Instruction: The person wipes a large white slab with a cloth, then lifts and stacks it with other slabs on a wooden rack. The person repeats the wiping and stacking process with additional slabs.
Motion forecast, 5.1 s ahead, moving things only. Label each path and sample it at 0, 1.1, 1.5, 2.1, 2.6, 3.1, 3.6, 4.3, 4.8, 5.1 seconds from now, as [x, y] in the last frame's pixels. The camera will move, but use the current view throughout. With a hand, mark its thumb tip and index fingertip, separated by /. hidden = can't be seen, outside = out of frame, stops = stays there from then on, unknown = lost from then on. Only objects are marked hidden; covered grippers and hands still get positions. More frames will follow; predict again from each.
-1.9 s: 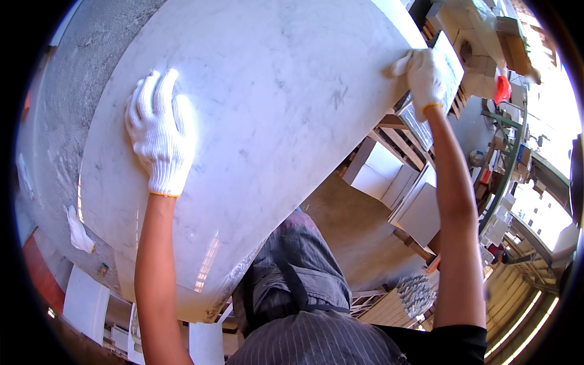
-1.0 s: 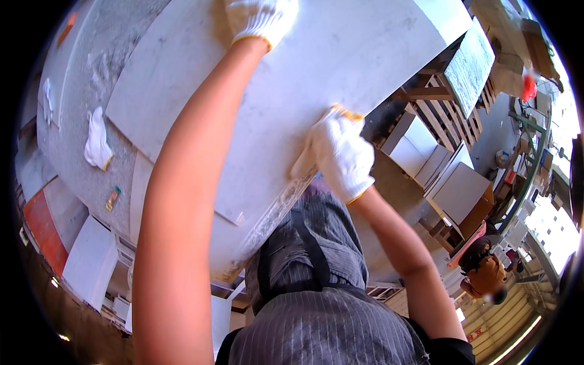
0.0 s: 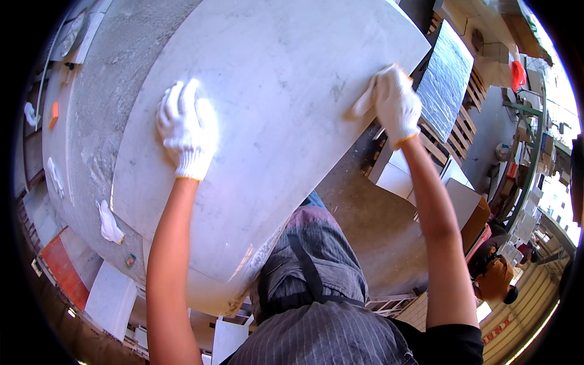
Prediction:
white knit glove used as wiping cloth: [372, 91] [297, 181] [239, 242] [261, 218] [286, 194] [306, 178] [337, 136] [387, 75] [369, 100] [412, 52]
left hand: [201, 99]/[192, 80] [219, 115]/[214, 105] [193, 195]/[196, 173] [216, 296]/[211, 285] [221, 255]/[214, 249] [209, 217]/[199, 205] [206, 220]/[196, 207] [205, 220]/[196, 207] [204, 221]/[195, 208] [201, 226]/[192, 213]
right hand: [379, 81]/[384, 82] [297, 172]/[303, 171] [235, 251]/[236, 247] [235, 274]/[233, 260] [289, 198]/[302, 186] [313, 190]/[312, 170] [335, 145]/[343, 127] [387, 84]/[388, 80] [369, 117]/[372, 96] [411, 57]/[409, 53]

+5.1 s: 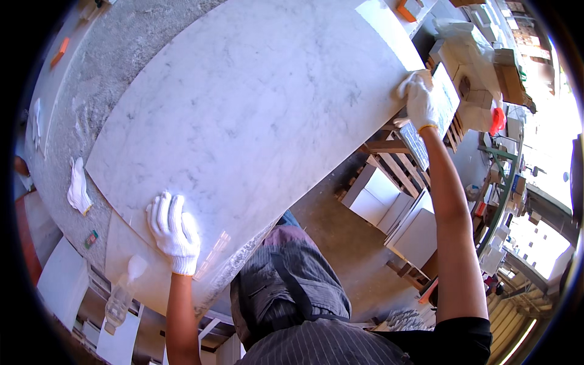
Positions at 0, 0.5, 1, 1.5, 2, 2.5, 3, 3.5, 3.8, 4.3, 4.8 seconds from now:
white knit glove used as wiping cloth: [412, 83] [417, 78] [296, 174] [366, 115] [420, 74] [390, 96] [204, 253] [281, 198] [217, 245] [244, 276] [209, 253]
left hand: [183, 213]/[176, 197] [182, 209]/[175, 192] [186, 203]/[180, 185] [180, 207]/[174, 191] [177, 211]/[168, 195] [186, 204]/[179, 187] [190, 202]/[187, 190] [186, 268]/[185, 256] [199, 300]/[199, 293] [196, 307]/[198, 301] [203, 305]/[203, 298]
right hand: [412, 87]/[409, 83] [415, 82]/[413, 80] [292, 190]/[299, 172] [365, 125]/[369, 111] [419, 76]/[419, 69] [387, 102]/[390, 92] [205, 267]/[201, 254] [279, 211]/[283, 199] [217, 259]/[219, 244] [250, 283]/[244, 268] [212, 266]/[211, 251]

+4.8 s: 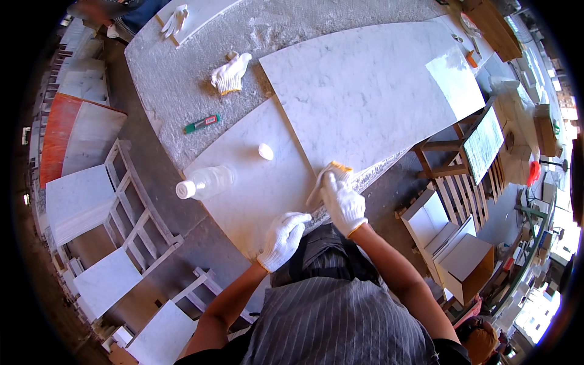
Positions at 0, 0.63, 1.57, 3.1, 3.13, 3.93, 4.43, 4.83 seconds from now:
white knit glove used as wiping cloth: [328, 178] [405, 148] [400, 71] [442, 36] [442, 35] [272, 64] [360, 38] [473, 111]
left hand: [301, 225]/[306, 217] [281, 227]/[286, 220] [338, 161]/[339, 149] [345, 93]/[338, 78] [345, 94]/[338, 79] [354, 95]/[346, 79] [348, 87]/[343, 73] [344, 89]/[339, 76]
right hand: [325, 191]/[330, 177] [405, 155]/[405, 151] [397, 82]/[397, 71] [443, 34]/[443, 33] [438, 33]/[437, 31] [278, 74]/[273, 69] [365, 50]/[359, 36] [473, 108]/[475, 106]

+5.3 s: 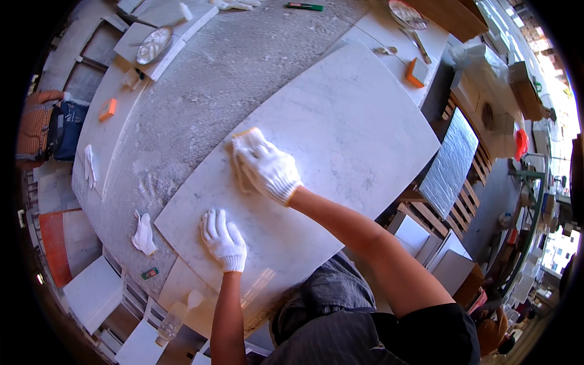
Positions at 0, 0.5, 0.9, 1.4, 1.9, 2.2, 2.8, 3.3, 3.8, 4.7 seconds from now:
white knit glove used as wiping cloth: [245, 153] [421, 132] [411, 148] [212, 206] [303, 175] [263, 223] [321, 231] [420, 135] [419, 150] [260, 290]
left hand: [228, 223]/[219, 211] [227, 222]/[219, 211] [232, 217]/[224, 206] [264, 310]/[262, 305] [252, 322]/[249, 316] [250, 322]/[249, 315] [257, 305]/[257, 297] [270, 296]/[273, 286] [262, 302]/[264, 294] [248, 316]/[247, 311]
right hand: [251, 166]/[246, 155] [418, 135]/[423, 125] [409, 147]/[414, 140] [218, 210]/[212, 202] [300, 181]/[297, 168] [270, 224]/[265, 211] [321, 241]/[315, 230] [417, 139]/[418, 130] [418, 150]/[419, 143] [266, 297]/[259, 282]

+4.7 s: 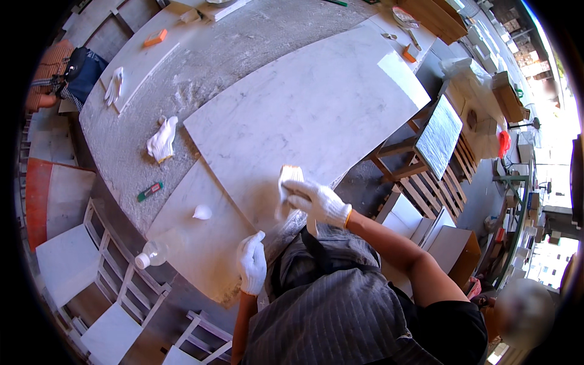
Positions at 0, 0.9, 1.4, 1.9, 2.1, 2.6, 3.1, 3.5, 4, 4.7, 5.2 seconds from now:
white knit glove used as wiping cloth: [289, 189] [229, 144] stops
small folded sandpaper piece: [390, 36] [390, 36] [390, 36] [390, 36] [390, 36] [390, 36] [390, 36] [390, 36] [390, 36] [395, 49] [400, 76]
left hand: [259, 244]/[260, 234] [261, 247]/[263, 238] [273, 226]/[276, 216] [325, 175]/[324, 164] [336, 158]/[331, 147] [334, 152]/[325, 142] [339, 152]/[331, 141] [368, 139]/[366, 130] [370, 114]/[369, 101] [373, 116]/[371, 102] [367, 109]/[367, 98]
right hand: [293, 202]/[286, 186] [279, 176]/[271, 160] [361, 154]/[364, 138] [416, 123]/[420, 116] [426, 127]/[428, 122] [421, 108]/[421, 97] [429, 113]/[428, 109] [418, 105]/[420, 95] [394, 49]/[396, 40] [400, 54]/[398, 51] [407, 83]/[407, 82]

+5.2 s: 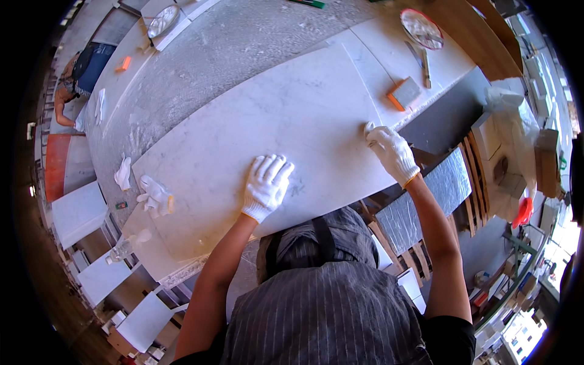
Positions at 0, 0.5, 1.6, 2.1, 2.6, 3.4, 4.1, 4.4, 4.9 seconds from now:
white knit glove used as wiping cloth: [155, 196] [155, 196] [155, 196] [155, 196] [155, 196] [155, 196] [160, 134] stops
small folded sandpaper piece: [369, 129] [395, 155] [395, 174] [360, 147] [356, 130] [354, 60] stops
left hand: [287, 180]/[291, 166] [281, 177]/[286, 163] [285, 171]/[286, 158] [295, 180]/[294, 165] [179, 189]/[164, 187] [186, 224]/[182, 222] [207, 138]/[199, 129] [206, 165]/[197, 156] [176, 233]/[169, 233]
right hand: [372, 146]/[373, 142] [398, 172]/[395, 168] [402, 182]/[400, 175] [370, 149]/[368, 135] [365, 130]/[361, 128] [380, 114]/[388, 93] [395, 155]/[405, 142] [396, 155]/[406, 147] [391, 145]/[396, 149]

